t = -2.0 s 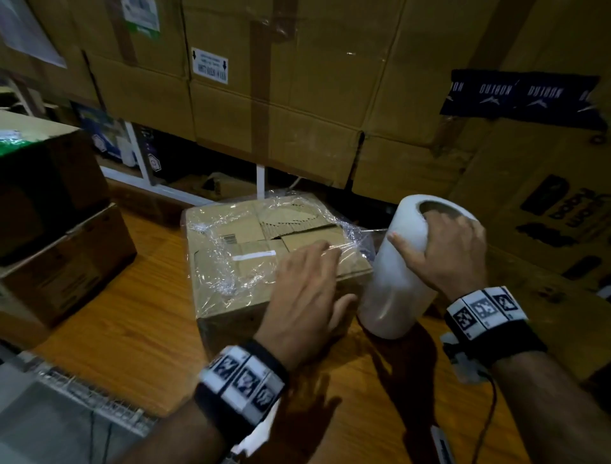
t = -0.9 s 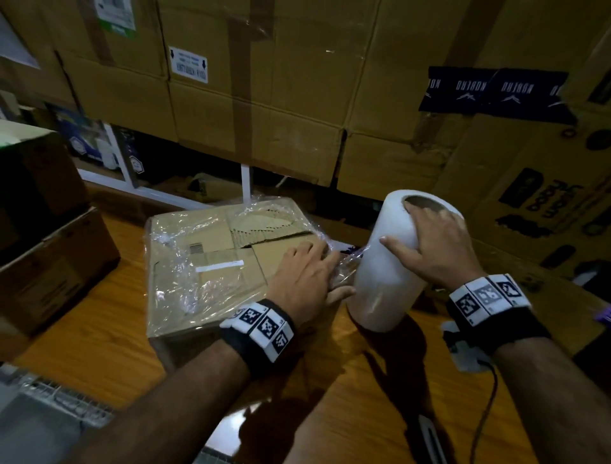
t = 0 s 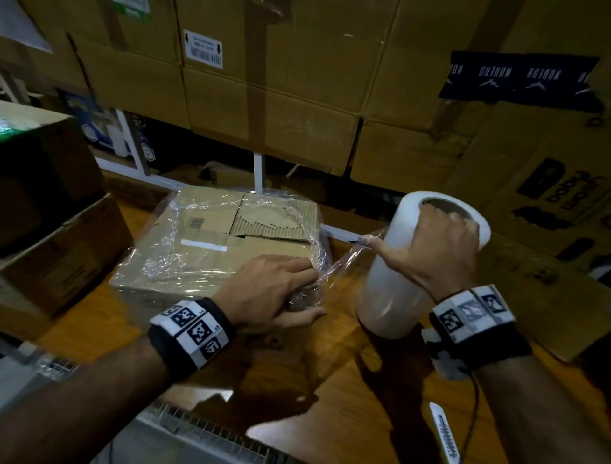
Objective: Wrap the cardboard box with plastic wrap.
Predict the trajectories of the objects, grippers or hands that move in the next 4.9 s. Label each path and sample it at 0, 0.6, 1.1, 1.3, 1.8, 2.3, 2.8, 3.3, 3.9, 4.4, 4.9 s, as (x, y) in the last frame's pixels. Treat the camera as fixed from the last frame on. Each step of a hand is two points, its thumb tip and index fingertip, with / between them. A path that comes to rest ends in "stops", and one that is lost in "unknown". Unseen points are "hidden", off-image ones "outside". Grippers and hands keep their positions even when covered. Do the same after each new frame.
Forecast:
small cardboard box with white label strip: (227, 263) (222, 268) (218, 267) (222, 269) (248, 261) (250, 250) (253, 247) (242, 253) (240, 259) (245, 257) (260, 252)
roll of clear plastic wrap: (413, 265) (398, 260) (396, 262) (392, 255) (381, 249) (382, 248) (384, 246) (379, 241) (386, 246) (384, 245) (381, 245)
left hand: (327, 308)/(314, 287) (305, 280)/(313, 266) (323, 294)/(306, 275) (307, 316)/(301, 285) (243, 313)/(257, 289) (274, 284)/(279, 265) (313, 274)/(306, 254) (317, 287)/(315, 253) (332, 268)/(317, 244) (325, 300)/(311, 269) (290, 320)/(291, 287)
right hand: (367, 237)/(426, 230) (372, 216)/(409, 219) (400, 242)/(415, 209) (378, 227)/(408, 206) (360, 225)/(395, 207) (360, 222)/(400, 207) (377, 223)/(394, 196) (372, 215)/(389, 194) (381, 221)/(394, 199) (380, 224)/(394, 196) (376, 221)/(393, 203)

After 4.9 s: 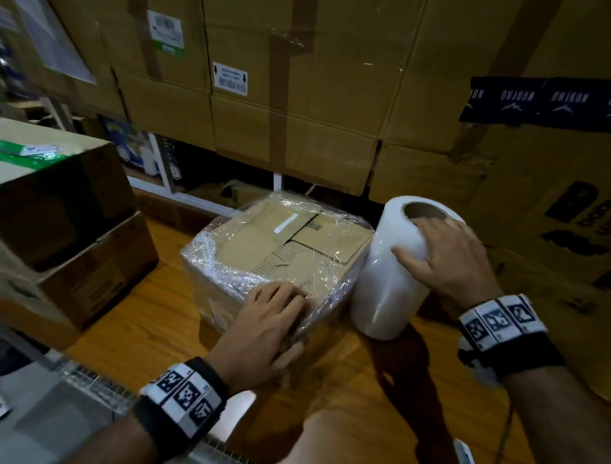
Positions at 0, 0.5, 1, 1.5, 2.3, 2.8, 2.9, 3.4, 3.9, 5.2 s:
small cardboard box with white label strip: (279, 273) (282, 263) (287, 266) (283, 267) (289, 271) (280, 266) (280, 266) (266, 264) (257, 271) (267, 266)
roll of clear plastic wrap: (401, 268) (414, 273) (411, 270) (411, 273) (414, 270) (411, 269) (410, 268) (406, 268) (409, 270) (402, 270)
left hand: (307, 343)/(309, 308) (287, 324)/(287, 298) (264, 319)/(274, 293) (284, 285)/(276, 269) (286, 301)/(280, 284) (299, 284)/(298, 262) (316, 292)/(321, 268) (314, 296)/(297, 275) (366, 289)/(331, 263) (295, 322)/(281, 299)
right hand: (395, 245)/(413, 226) (392, 247)/(432, 237) (397, 243)/(431, 225) (396, 235)/(428, 228) (401, 235)/(430, 231) (389, 233)/(422, 233) (387, 239)/(422, 233) (380, 231)/(426, 230) (406, 247)/(419, 231) (384, 243)/(408, 215)

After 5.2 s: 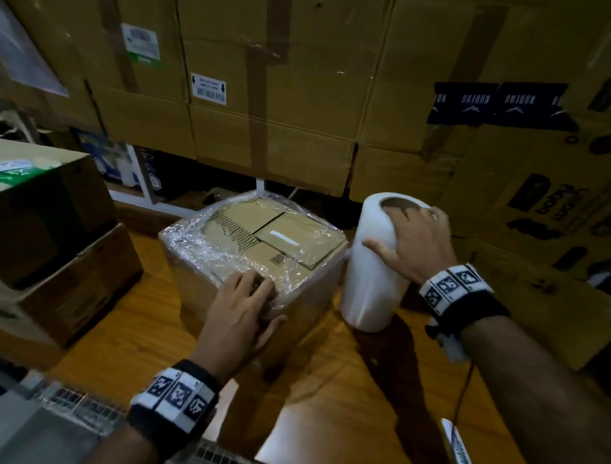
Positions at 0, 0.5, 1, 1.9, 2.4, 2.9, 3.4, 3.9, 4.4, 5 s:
small cardboard box with white label strip: (256, 268) (273, 274) (273, 276) (271, 269) (268, 272) (257, 273) (254, 275) (267, 271) stops
left hand: (286, 319)/(272, 299) (249, 316)/(249, 292) (263, 287)/(255, 282) (321, 292)/(302, 270) (354, 276)/(323, 255) (345, 281)/(316, 259) (327, 316)/(301, 289) (273, 334)/(263, 308) (270, 282)/(249, 292) (280, 295)/(279, 285)
right hand: (365, 239)/(386, 212) (358, 251)/(394, 218) (361, 238)/(396, 223) (374, 232)/(392, 221) (386, 239)/(390, 217) (386, 245)/(390, 205) (383, 245)/(391, 209) (375, 250)/(409, 229) (377, 237)/(400, 225) (388, 235)/(397, 215)

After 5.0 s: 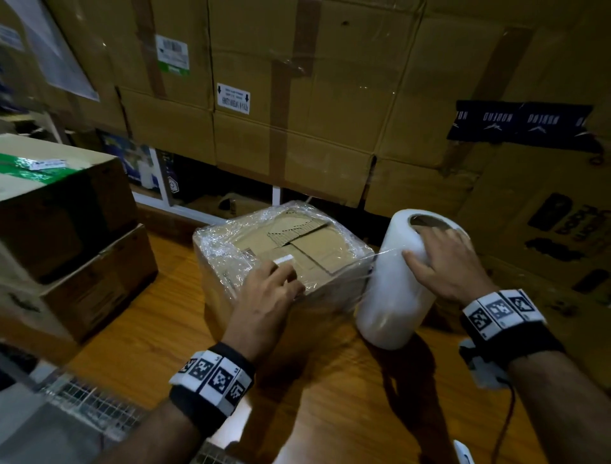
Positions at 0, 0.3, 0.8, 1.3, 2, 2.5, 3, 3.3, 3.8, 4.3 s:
small cardboard box with white label strip: (284, 277) (283, 274) (294, 284) (290, 280) (282, 279) (275, 282) (274, 281) (271, 277) (270, 273) (274, 272)
left hand: (296, 303)/(295, 293) (307, 303)/(291, 290) (274, 319)/(277, 299) (292, 282)/(285, 271) (297, 293)/(296, 276) (345, 303)/(344, 274) (374, 279)/(337, 261) (360, 313)/(333, 293) (325, 330)/(312, 308) (295, 330)/(285, 304)
right hand: (405, 249)/(414, 229) (408, 257)/(412, 227) (391, 243)/(425, 236) (376, 248)/(426, 245) (396, 249)/(419, 232) (407, 250)/(415, 230) (414, 254)/(414, 224) (392, 250)/(410, 223) (387, 248)/(415, 240) (392, 255)/(419, 231)

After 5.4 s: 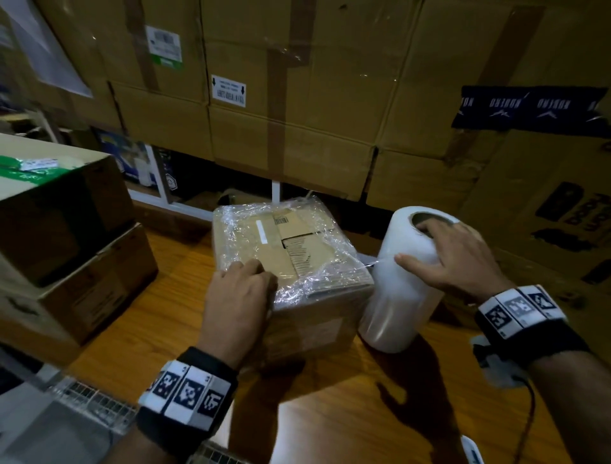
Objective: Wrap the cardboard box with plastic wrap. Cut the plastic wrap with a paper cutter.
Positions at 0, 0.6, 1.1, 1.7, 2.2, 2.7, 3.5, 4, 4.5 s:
small cardboard box with white label strip: (289, 277) (279, 271) (264, 278) (258, 273) (282, 265) (279, 262) (275, 255) stops
white paper cutter: (472, 451) (472, 451) (472, 451) (472, 451) (472, 451) (472, 451) (473, 453) (459, 453) (426, 301)
left hand: (275, 294)/(278, 279) (323, 298)/(314, 286) (369, 307)/(335, 275) (342, 318)/(320, 288) (310, 322)/(304, 284) (321, 280)/(299, 280) (355, 276)/(347, 256) (336, 262)/(324, 270) (353, 257)/(352, 259)
right hand: (397, 253)/(415, 230) (383, 235)/(412, 227) (396, 247)/(407, 220) (416, 264)/(416, 229) (395, 254)/(410, 231) (379, 243)/(412, 220) (457, 432)/(477, 413) (452, 458)/(466, 457) (411, 306)/(406, 307)

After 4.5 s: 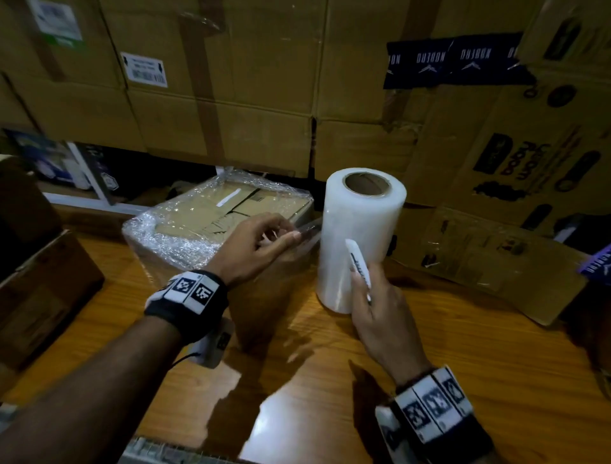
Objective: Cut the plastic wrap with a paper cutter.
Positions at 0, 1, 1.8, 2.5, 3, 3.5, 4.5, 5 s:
white paper cutter: (360, 268) (374, 288) (349, 250) (342, 244) (332, 263) (324, 290) (319, 251) (309, 272)
left hand: (294, 234)/(294, 236) (286, 233)/(287, 242) (298, 230)/(294, 230) (295, 222)/(293, 245) (292, 222)/(289, 244) (287, 231)/(280, 247) (275, 230)/(266, 253) (271, 229)/(261, 253)
right hand: (352, 276)/(350, 277) (370, 302)/(353, 304) (339, 263)/(342, 271) (333, 261)/(334, 264) (323, 283)/(328, 280) (319, 304)/(323, 302) (317, 268)/(319, 271) (306, 292)/(311, 289)

